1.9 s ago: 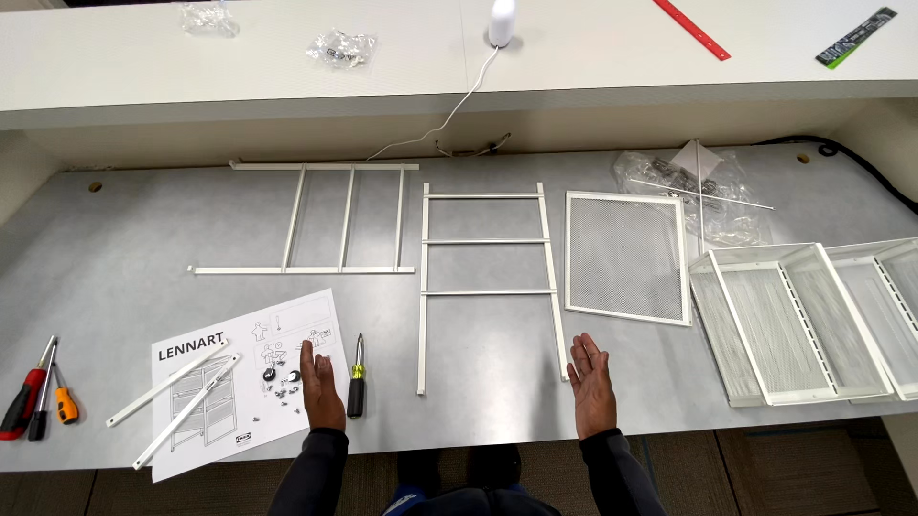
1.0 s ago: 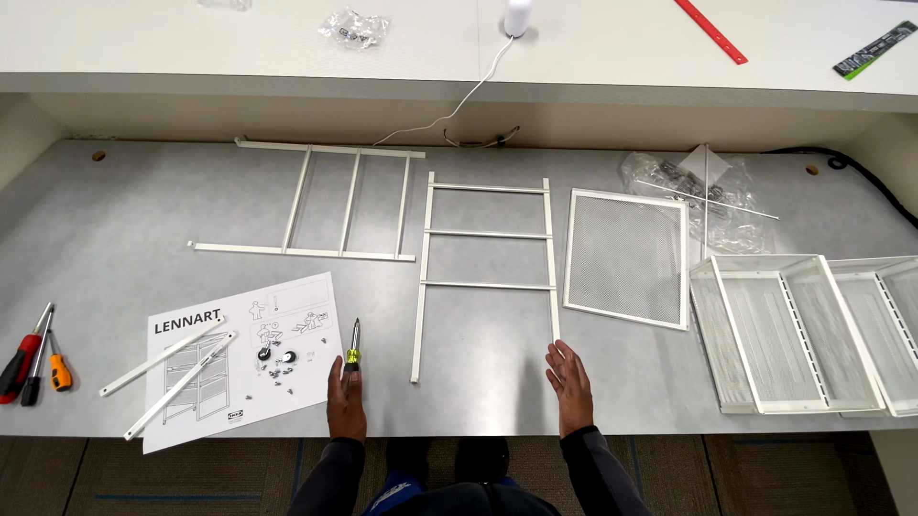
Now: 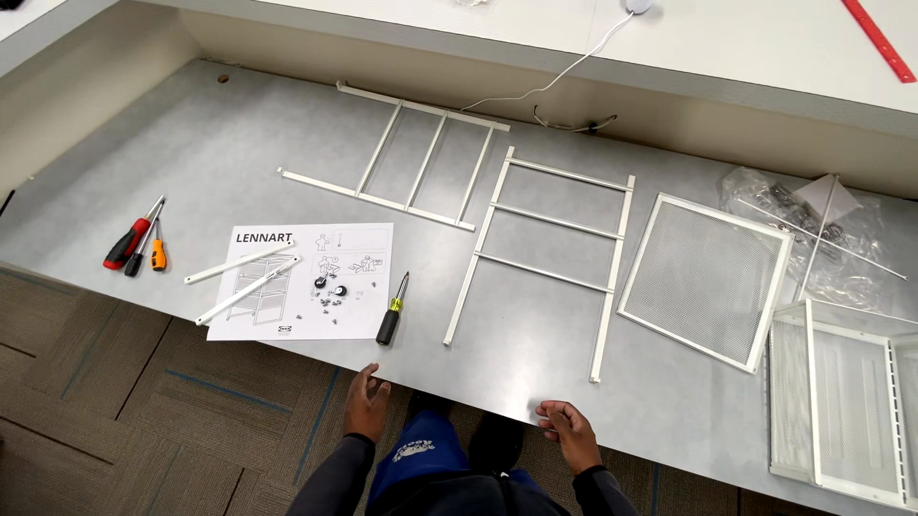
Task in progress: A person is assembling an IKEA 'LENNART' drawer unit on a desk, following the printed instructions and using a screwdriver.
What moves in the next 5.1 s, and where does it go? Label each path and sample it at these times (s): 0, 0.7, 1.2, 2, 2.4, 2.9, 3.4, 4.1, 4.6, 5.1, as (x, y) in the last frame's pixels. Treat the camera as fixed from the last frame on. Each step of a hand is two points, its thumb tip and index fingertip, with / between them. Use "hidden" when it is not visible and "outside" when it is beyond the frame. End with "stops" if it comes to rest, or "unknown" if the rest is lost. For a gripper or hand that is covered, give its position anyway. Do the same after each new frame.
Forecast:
short white metal bar: (248, 291) (248, 291) (246, 287) (295, 271) (424, 320) (436, 324) (436, 327) (443, 329) (443, 338) (444, 337)
short white metal bar: (240, 262) (240, 262) (240, 262) (240, 262) (240, 262) (240, 262) (241, 265) (248, 271) (251, 274) (278, 229)
left hand: (385, 383)/(378, 365) (328, 356)/(321, 346) (262, 306)/(248, 294) (280, 287)/(283, 279) (404, 337)/(409, 327) (310, 286)/(310, 278) (246, 286)/(235, 269) (250, 283)/(246, 271) (252, 281)/(249, 277) (266, 247)/(263, 240)
right hand: (551, 407)/(541, 405) (523, 394)/(515, 396) (488, 393)/(485, 396) (451, 397)/(445, 398) (418, 333)/(416, 328) (439, 331)/(444, 330) (433, 326)/(434, 337) (439, 332)/(438, 338) (437, 340)/(435, 342) (462, 346)/(483, 322)

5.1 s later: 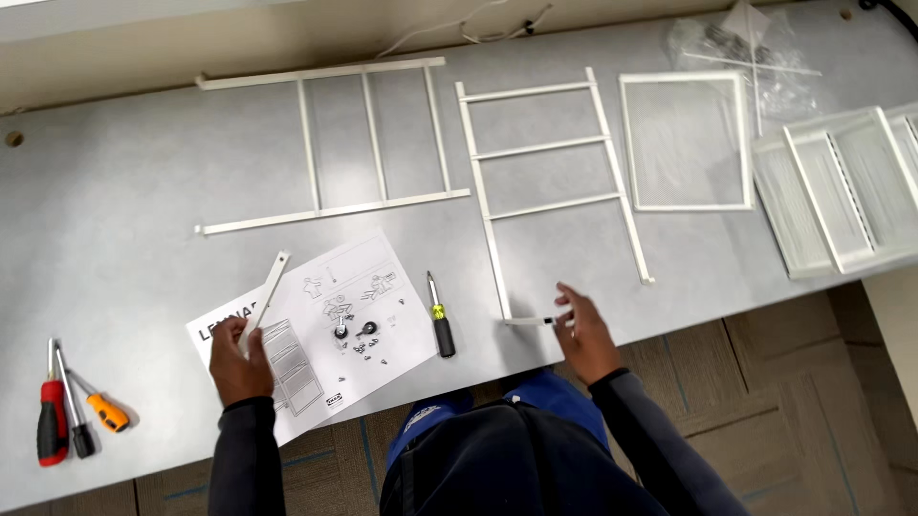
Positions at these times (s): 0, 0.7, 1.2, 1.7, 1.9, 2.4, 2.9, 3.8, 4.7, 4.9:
short white metal bar: (262, 304) (721, 317) (751, 278) (730, 268) (716, 266) stops
left hand: (256, 330)/(245, 324) (620, 312)/(629, 305) (560, 290)/(554, 282) (548, 288)/(553, 291) (544, 287)/(550, 292) (521, 291)/(534, 299) (537, 306)/(546, 301) (353, 243)/(350, 224) (344, 219)/(349, 217) (358, 209)/(346, 206)
right hand: (558, 322)/(561, 287) (706, 315)/(661, 301) (749, 272)/(723, 276) (718, 262)/(704, 269) (701, 260)/(693, 284) (685, 261)/(677, 277) (654, 309)/(657, 284) (614, 355)/(614, 336) (594, 401)/(592, 388) (589, 393)/(588, 381)

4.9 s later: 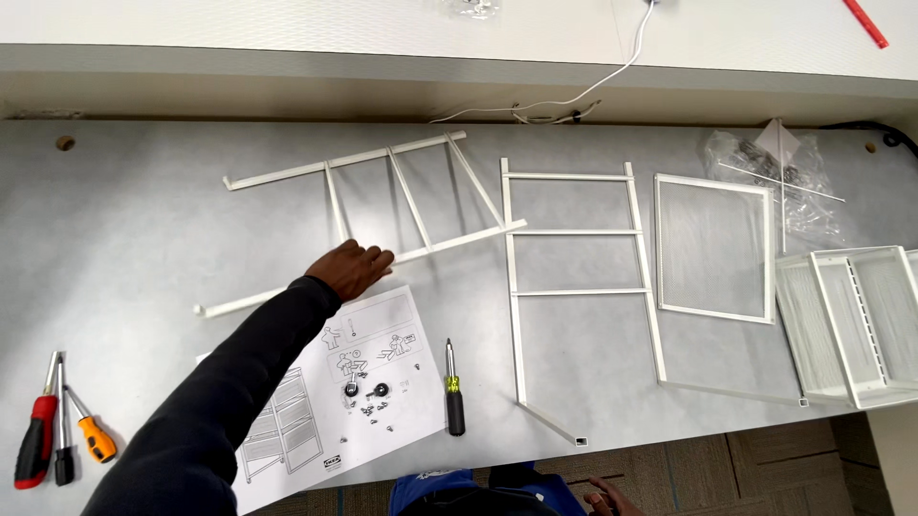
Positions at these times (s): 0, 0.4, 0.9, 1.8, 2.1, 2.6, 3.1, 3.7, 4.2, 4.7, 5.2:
white ladder-shaped side frame: (373, 214) (384, 238) (615, 254) (774, 254) (798, 219) (744, 219) (728, 219) (698, 228) (687, 228) (683, 218) (677, 221)
left hand: (390, 269)/(379, 264) (365, 277)/(352, 277) (507, 395)/(473, 377) (643, 377)/(601, 310) (626, 379)/(615, 324) (599, 363)/(598, 327) (589, 362)/(595, 345) (609, 373)/(611, 366) (614, 376)/(613, 372) (609, 377)/(611, 374) (606, 377)/(609, 379)
right hand: (590, 491)/(588, 473) (598, 478)/(594, 462) (697, 435)/(687, 396) outside/(878, 392) outside/(893, 361) (879, 344)/(851, 352) (861, 335)/(838, 342) (829, 313)/(804, 326) (829, 311)/(797, 322) (833, 309)/(791, 300) (831, 327)/(788, 299)

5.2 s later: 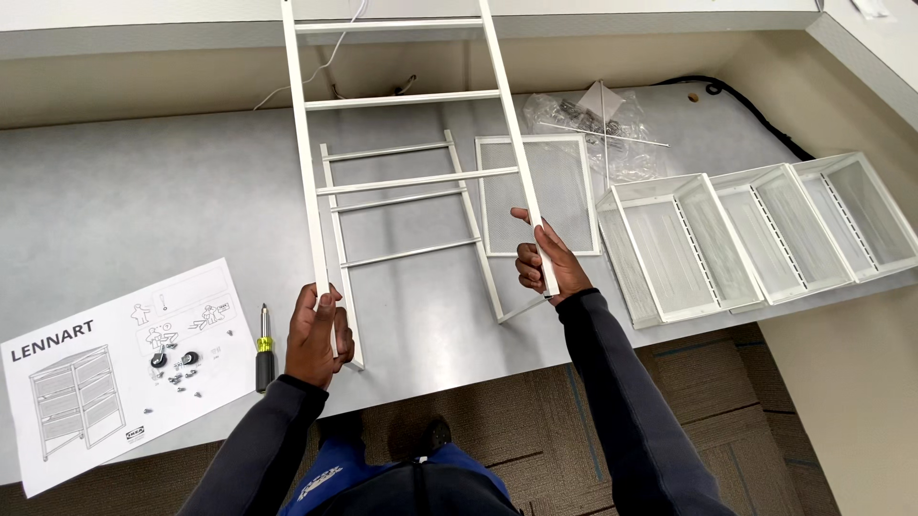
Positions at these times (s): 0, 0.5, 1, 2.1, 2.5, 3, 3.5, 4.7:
white ladder-shaped side frame: (413, 155) (416, 171) (416, 180) (416, 192) (416, 189) (412, 191) stops
black and yellow screwdriver: (264, 348) (264, 348) (264, 348) (264, 348) (264, 348) (264, 348) (264, 348) (282, 367)
left hand: (326, 293)/(339, 298) (328, 300)/(339, 305) (327, 306)/(335, 309) (322, 325)/(333, 314) (317, 363)/(335, 346) (305, 403)/(308, 392) (154, 425)/(155, 411) (173, 401)/(182, 402)
right hand: (537, 226)/(514, 211) (533, 241)/(515, 223) (524, 255)/(512, 236) (522, 251)/(518, 241) (545, 266)/(538, 256) (541, 302)/(531, 293) (396, 409)/(404, 420) (275, 393)/(290, 387)

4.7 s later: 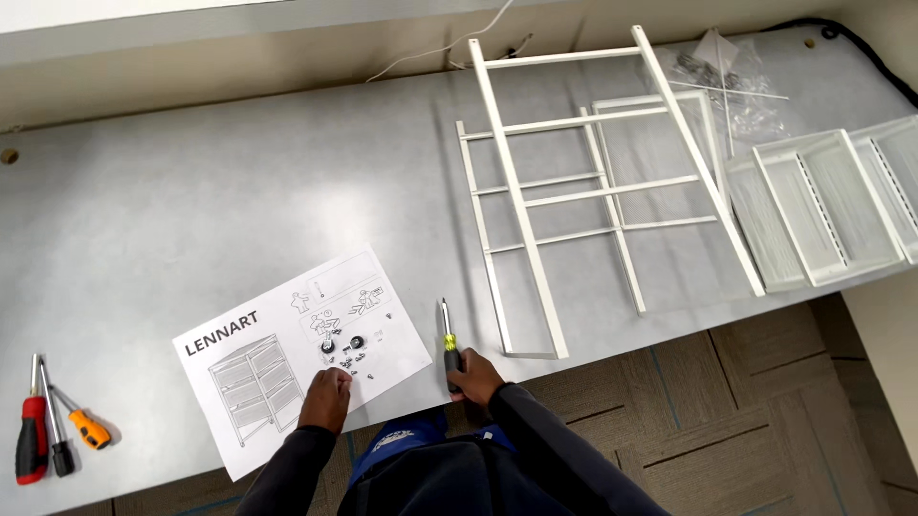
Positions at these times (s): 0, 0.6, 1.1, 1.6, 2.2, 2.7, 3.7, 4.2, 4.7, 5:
black and yellow screwdriver: (450, 345) (526, 402) (591, 435) (601, 442) (589, 434) (576, 425) (572, 432) (570, 427) stops
small metal screw: hidden (496, 365) (555, 382) (560, 381) (555, 370) (546, 355) stops
left hand: (344, 381)/(350, 381) (490, 367)/(490, 367) (554, 376)/(555, 368) (556, 377)/(556, 368) (558, 368)/(534, 348) (550, 354)/(544, 335) (550, 360)/(550, 342) (548, 357)/(548, 339) (548, 358)/(549, 339) (541, 346)/(548, 336)
right hand: (447, 371)/(452, 363) (534, 433)/(528, 416) (588, 459)/(579, 448) (598, 459)/(596, 466) (585, 461)/(583, 450) (566, 456)/(566, 442) (587, 437)/(551, 454) (560, 453)/(569, 450) (593, 439)/(558, 457) (576, 447)/(559, 444)

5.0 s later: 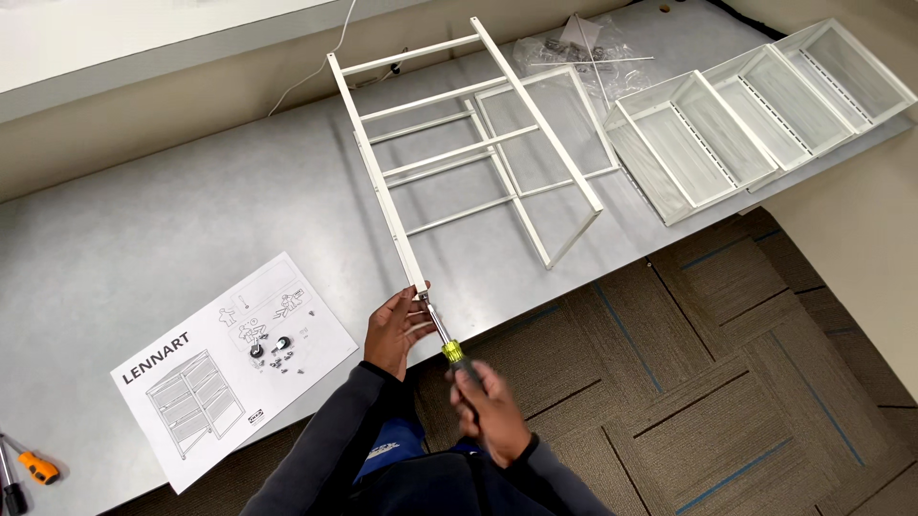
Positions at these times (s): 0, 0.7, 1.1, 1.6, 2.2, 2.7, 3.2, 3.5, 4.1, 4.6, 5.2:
black and yellow screwdriver: (453, 353) (450, 353) (451, 353) (452, 355) (451, 352) (460, 345) (465, 341) (453, 347) (451, 348) (443, 337) (413, 337)
left hand: (411, 290)/(426, 285) (430, 278)/(433, 264) (430, 279)/(432, 264) (432, 279)/(435, 264) (432, 278)/(435, 262) (432, 277)/(435, 263) (433, 277)/(436, 261) (431, 275)/(435, 259) (431, 277)/(434, 263) (409, 326)/(415, 346) (392, 346)/(435, 365)
right hand: (460, 376)/(450, 378) (459, 365)/(450, 377) (442, 379)/(458, 376) (471, 359)/(442, 383) (437, 378)/(449, 371) (457, 368)/(469, 351) (461, 363)/(470, 338) (464, 352)/(441, 366) (443, 359)/(444, 365) (446, 346)/(438, 360) (411, 225)/(393, 237)

